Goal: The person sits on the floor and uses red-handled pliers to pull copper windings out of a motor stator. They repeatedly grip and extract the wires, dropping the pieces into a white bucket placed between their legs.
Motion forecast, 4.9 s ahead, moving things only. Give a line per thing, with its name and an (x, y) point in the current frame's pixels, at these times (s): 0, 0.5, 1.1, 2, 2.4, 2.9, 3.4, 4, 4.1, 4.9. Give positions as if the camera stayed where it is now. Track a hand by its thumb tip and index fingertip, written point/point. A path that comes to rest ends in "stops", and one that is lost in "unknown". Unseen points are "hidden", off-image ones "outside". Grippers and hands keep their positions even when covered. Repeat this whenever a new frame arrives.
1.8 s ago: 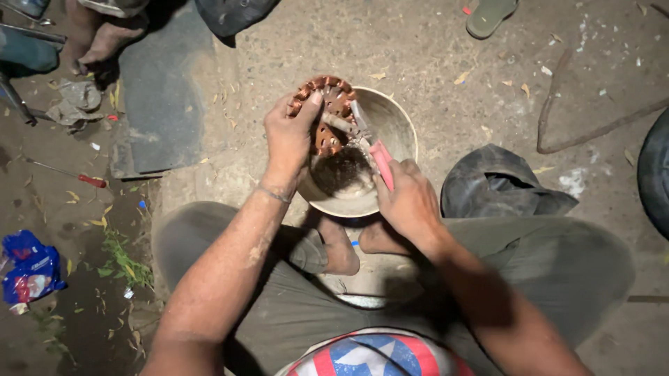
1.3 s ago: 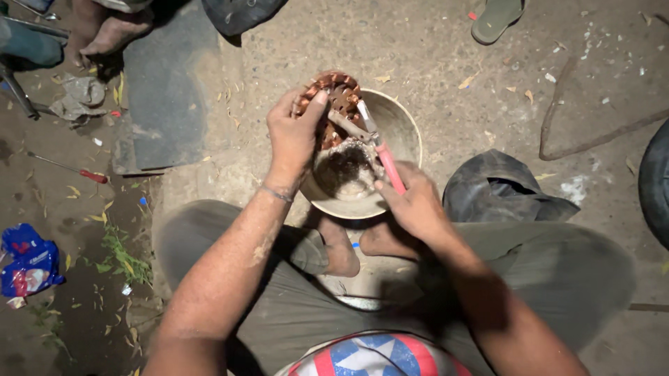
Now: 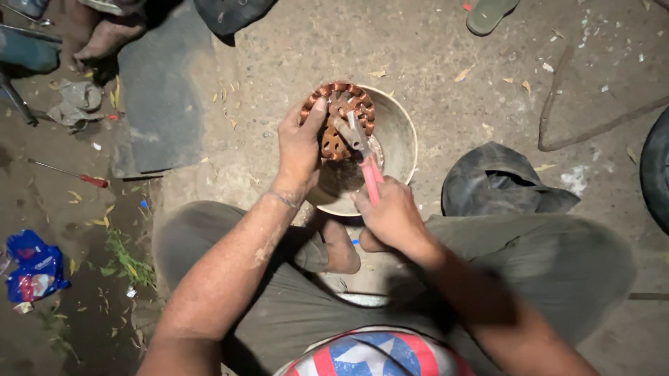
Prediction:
round motor stator with copper windings: (339, 119) (320, 115) (319, 111) (327, 97) (329, 93) (333, 94) (341, 97) (345, 100) (342, 103) (333, 102)
red-handled pliers: (367, 163) (380, 155) (371, 174) (364, 156) (363, 149) (370, 148) (376, 167) (382, 147) (380, 144) (374, 148)
left hand: (319, 102)/(326, 97) (294, 98)/(306, 93) (294, 94)/(307, 91) (287, 85)/(312, 67) (290, 79)/(313, 62) (295, 85)/(311, 62) (304, 84)/(328, 61) (335, 91)/(334, 80) (332, 92)/(331, 84) (320, 87)/(323, 83)
right hand: (358, 192)/(367, 174) (362, 191)/(366, 190) (372, 217)/(360, 203) (392, 192)/(350, 182) (382, 185)/(346, 174) (391, 177)/(358, 181) (378, 208)/(362, 218) (376, 171)/(389, 167) (378, 169)/(393, 164) (370, 182)/(368, 176)

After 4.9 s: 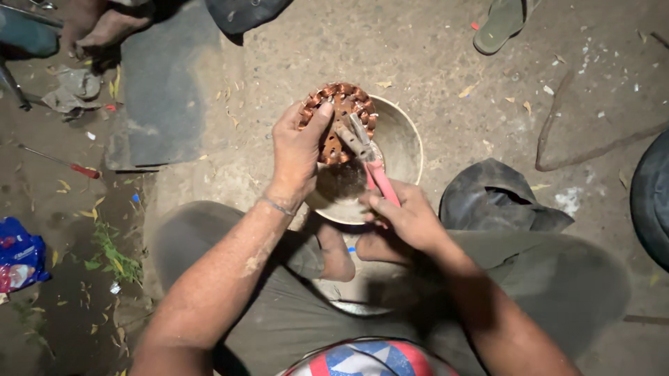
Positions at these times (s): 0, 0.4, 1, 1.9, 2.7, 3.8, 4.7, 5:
round motor stator with copper windings: (339, 122) (341, 116) (342, 132) (332, 124) (336, 113) (350, 112) (337, 122) (334, 112)
red-handled pliers: (374, 168) (381, 169) (371, 171) (380, 175) (382, 167) (407, 139) (390, 165) (373, 164)
left hand: (328, 107)/(330, 102) (329, 105)/(331, 94) (327, 115)/(331, 113) (311, 107)/(320, 102) (310, 106)/(321, 77) (354, 98)/(354, 90) (343, 120)/(347, 103) (319, 105)/(329, 83)
right hand: (368, 202)/(366, 195) (415, 207)/(371, 190) (360, 199)/(363, 185) (375, 214)/(369, 209) (416, 210)/(375, 201) (388, 156)/(396, 121) (384, 198)/(378, 188) (384, 213)/(360, 194)

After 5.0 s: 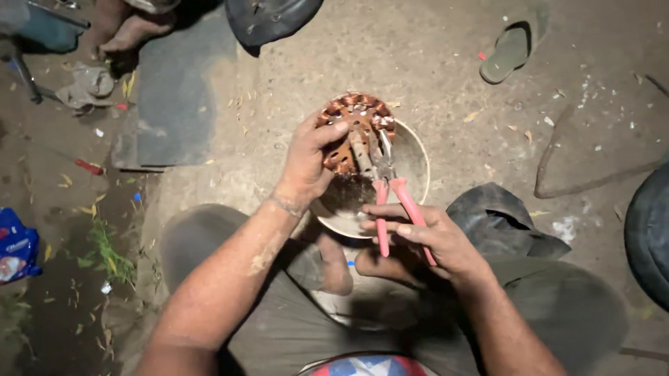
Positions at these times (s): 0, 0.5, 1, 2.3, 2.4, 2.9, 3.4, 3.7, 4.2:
round motor stator with copper windings: (355, 133) (356, 131) (358, 144) (360, 129) (362, 129) (365, 126) (359, 125) (363, 127) (372, 133)
red-handled pliers: (389, 185) (399, 183) (391, 183) (404, 192) (408, 191) (417, 183) (416, 185) (415, 187) (398, 178)
left hand: (343, 126)/(353, 105) (343, 124)/(352, 99) (346, 127)/(353, 119) (340, 119)/(351, 101) (343, 119)/(353, 100) (343, 118)/(360, 90) (336, 131)/(350, 97) (350, 127)/(356, 101) (366, 125)/(366, 105)
right hand: (398, 233)/(373, 213) (403, 223)/(385, 231) (378, 215)/(384, 211) (411, 258)/(386, 195) (415, 254)/(399, 189) (439, 249)/(396, 209) (443, 235)/(408, 217) (431, 232)/(424, 244) (380, 213)/(390, 214)

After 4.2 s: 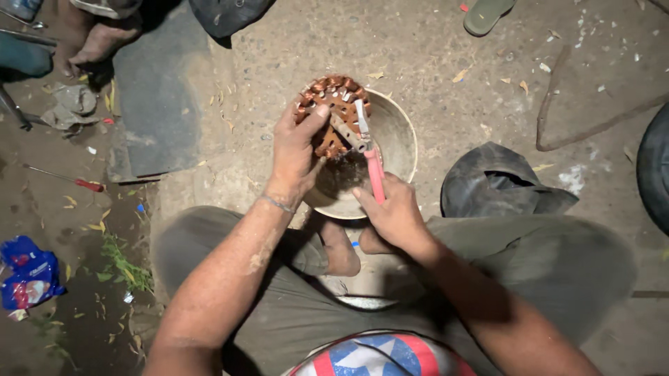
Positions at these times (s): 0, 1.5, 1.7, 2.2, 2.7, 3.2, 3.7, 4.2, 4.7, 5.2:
round motor stator with copper windings: (333, 115) (340, 135) (336, 125) (340, 110) (345, 110) (332, 127) (349, 142) (356, 129) (342, 134) (303, 149)
red-handled pliers: (371, 156) (378, 156) (378, 147) (383, 150) (387, 157) (376, 152) (382, 158) (398, 153) (396, 157) (366, 180)
left hand: (324, 108)/(323, 87) (334, 132)/(329, 119) (322, 121)/(325, 107) (322, 104)/(330, 86) (329, 108)/(338, 84) (324, 117)/(326, 102) (346, 135)/(343, 123) (342, 119)/(352, 108) (331, 113)/(342, 105) (310, 118)/(309, 120)
right hand: (357, 193)/(368, 194) (382, 174)/(398, 163) (380, 176)/(403, 154) (398, 193)/(369, 175) (379, 198)/(365, 204) (375, 184)/(378, 160) (375, 184)/(386, 174) (393, 185)/(383, 193) (385, 189)/(387, 170) (368, 212)/(370, 205)

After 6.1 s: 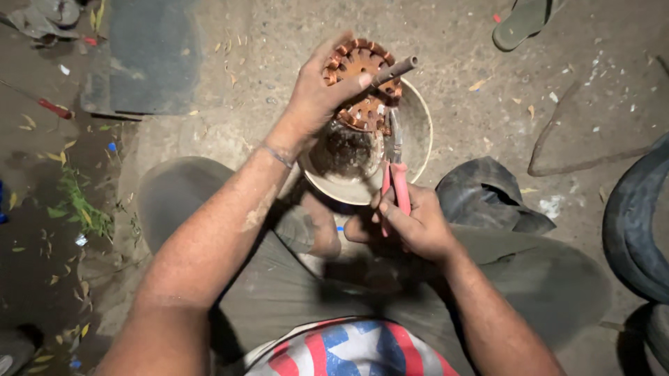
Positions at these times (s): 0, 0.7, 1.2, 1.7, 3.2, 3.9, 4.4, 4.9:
round motor stator with copper windings: (361, 84) (367, 97) (384, 99) (362, 94) (361, 98) (392, 115) (392, 120) (388, 120)
red-handled pliers: (396, 168) (384, 176) (436, 154) (394, 168) (380, 169) (443, 141) stops
left hand: (366, 76)/(347, 29) (363, 79)/(369, 56) (371, 77)/(386, 59) (345, 76)/(350, 63) (342, 75)/(354, 67) (378, 91)/(386, 89) (382, 99)/(382, 93) (388, 108)/(386, 97)
right hand: (381, 205)/(379, 210) (393, 216)/(369, 217) (452, 204)/(433, 215) (398, 196)/(357, 199) (382, 186)/(357, 180) (424, 172)/(414, 145) stops

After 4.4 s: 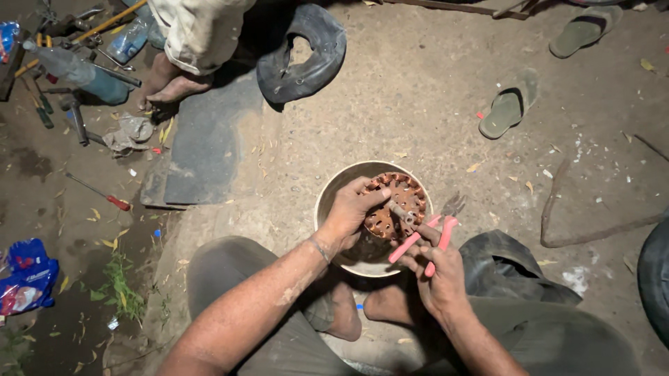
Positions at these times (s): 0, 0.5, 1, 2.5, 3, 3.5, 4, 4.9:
round motor stator with copper windings: (395, 207) (392, 207) (391, 210) (368, 180) stops
red-handled pliers: (440, 226) (440, 224) (440, 225) (423, 221) (397, 231) (400, 227) (400, 228) (404, 208)
left hand: (385, 192)/(385, 187) (391, 198)/(389, 189) (390, 198)/(388, 192) (351, 161)/(358, 155) (349, 158)/(357, 152) (350, 161)/(354, 160) (354, 160)/(366, 152) (360, 171)/(361, 160)
right hand: (425, 254)/(414, 228) (426, 250)/(417, 227) (425, 255)/(417, 231) (416, 278)/(397, 230) (409, 289)/(375, 249) (412, 269)/(381, 252) (400, 267)/(376, 268) (397, 230)/(415, 210)

